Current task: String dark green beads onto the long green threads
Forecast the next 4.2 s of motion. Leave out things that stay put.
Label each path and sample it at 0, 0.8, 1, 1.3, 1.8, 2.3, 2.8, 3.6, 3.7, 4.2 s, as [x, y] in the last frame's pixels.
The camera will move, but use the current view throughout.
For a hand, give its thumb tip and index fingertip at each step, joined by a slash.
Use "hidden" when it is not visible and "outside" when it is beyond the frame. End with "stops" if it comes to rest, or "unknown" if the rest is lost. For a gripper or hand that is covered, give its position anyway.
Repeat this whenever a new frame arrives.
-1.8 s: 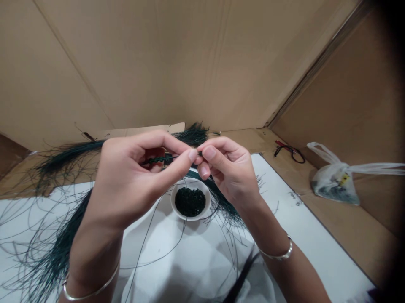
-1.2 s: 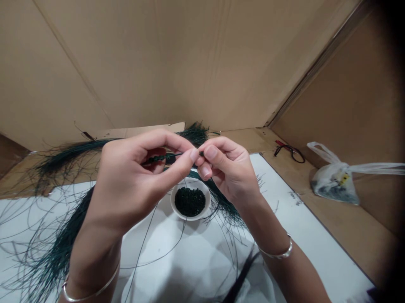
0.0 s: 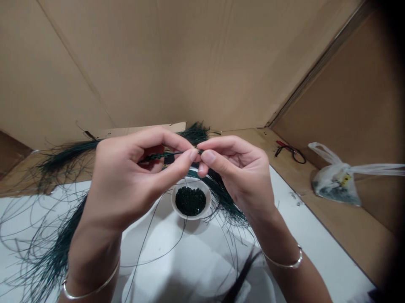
green thread strung with beads: [161, 155] [161, 155] [162, 155] [166, 153] [170, 150] [171, 151] [164, 151] [160, 160] stops
right hand: [200, 152]/[202, 146] [197, 148]/[198, 153] [200, 147]/[201, 149] [197, 149]/[198, 148] [202, 142]/[205, 154] [204, 146]/[206, 156] [195, 192]/[195, 192] [201, 151]/[198, 149] [202, 150]/[199, 147] [200, 154]/[204, 150]

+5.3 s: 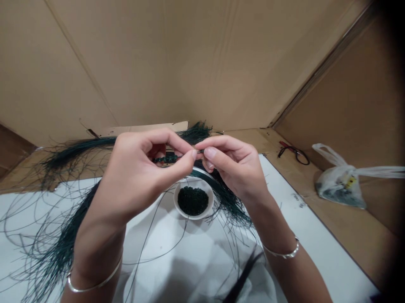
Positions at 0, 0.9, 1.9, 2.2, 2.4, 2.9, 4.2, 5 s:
right hand: [202, 150]/[199, 146] [201, 151]/[196, 150] [199, 153]/[198, 151] [199, 152]/[198, 149] [198, 153]/[197, 149] [198, 153]/[200, 150] [201, 154]/[205, 160] [195, 189]/[193, 189]

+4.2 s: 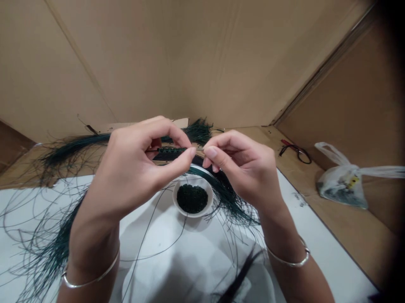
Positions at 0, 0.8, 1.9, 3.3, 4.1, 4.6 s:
green thread strung with beads: [166, 150] [165, 153] [161, 153] [164, 157] [164, 161] [166, 168]
dark green bead: hidden hidden [201, 146] [200, 154] [200, 158] [201, 164]
left hand: [193, 151]/[189, 154] [195, 152]/[189, 160] [194, 148]/[188, 156] [193, 156]/[184, 164] [193, 160]/[189, 166] [191, 165]/[189, 172]
right hand: [200, 151]/[205, 157] [194, 187]/[193, 187] [200, 145]/[184, 148] [204, 153]/[186, 155] [204, 159]/[187, 163] [202, 164]/[192, 175]

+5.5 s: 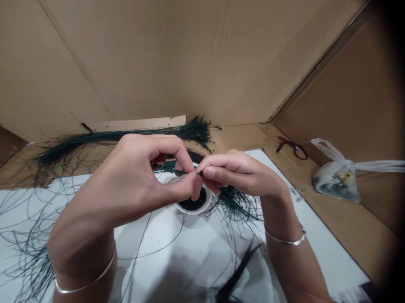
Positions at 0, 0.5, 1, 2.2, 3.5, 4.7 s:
green thread strung with beads: [166, 168] [167, 171] [166, 166] [157, 152] [160, 148] [151, 147]
dark green bead: [201, 173] [201, 176] [196, 167] [190, 146] [193, 149] hidden
left hand: [195, 174]/[191, 182] [190, 179]/[191, 188] [191, 170]/[187, 176] [184, 150]/[177, 157] [194, 149]/[200, 148] [188, 146]/[182, 150]
right hand: [202, 174]/[200, 192] [203, 181]/[204, 201] [197, 169]/[194, 179] [190, 141]/[185, 148] [197, 143]/[196, 153] [187, 192]/[190, 187]

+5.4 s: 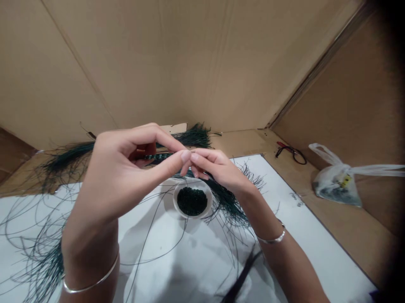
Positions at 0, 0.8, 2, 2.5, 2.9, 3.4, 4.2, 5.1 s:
green thread strung with beads: [158, 157] [164, 165] [165, 170] [166, 171] [167, 171] [169, 173] [169, 172] [165, 164]
dark green bead: hidden [199, 164] [200, 170] [200, 171] [202, 171] [202, 173] [202, 172] [196, 159]
left hand: [190, 154]/[186, 161] [197, 166]/[190, 170] [199, 171]/[192, 176] [198, 172]/[193, 177] [197, 171]/[192, 177] [196, 175]/[195, 181] [193, 175]/[195, 179] [194, 162]/[190, 168]
right hand: [185, 154]/[174, 165] [199, 162]/[186, 175] [201, 171]/[194, 185] [200, 173]/[193, 184] [202, 174]/[193, 184] [202, 176]/[197, 188] [201, 174]/[196, 186] [197, 159]/[192, 162]

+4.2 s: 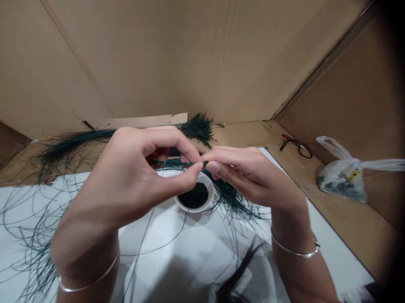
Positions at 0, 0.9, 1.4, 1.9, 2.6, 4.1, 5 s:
green thread strung with beads: [168, 164] [163, 154] [162, 158] [161, 158] [159, 159] [158, 160] [161, 149]
dark green bead: [205, 164] [199, 150] [204, 150] [208, 148] [206, 149] [203, 148] [205, 143]
left hand: [195, 167]/[197, 172] [196, 153]/[192, 159] [192, 150]/[192, 156] [197, 149]/[198, 155] [193, 151]/[196, 156] [191, 150]/[191, 158] [204, 144]/[199, 149]
right hand: [205, 167]/[198, 180] [199, 150]/[194, 153] [201, 153]/[192, 159] [205, 150]/[202, 148] [205, 148]/[202, 150] [203, 147]/[198, 149] [206, 143]/[202, 148]

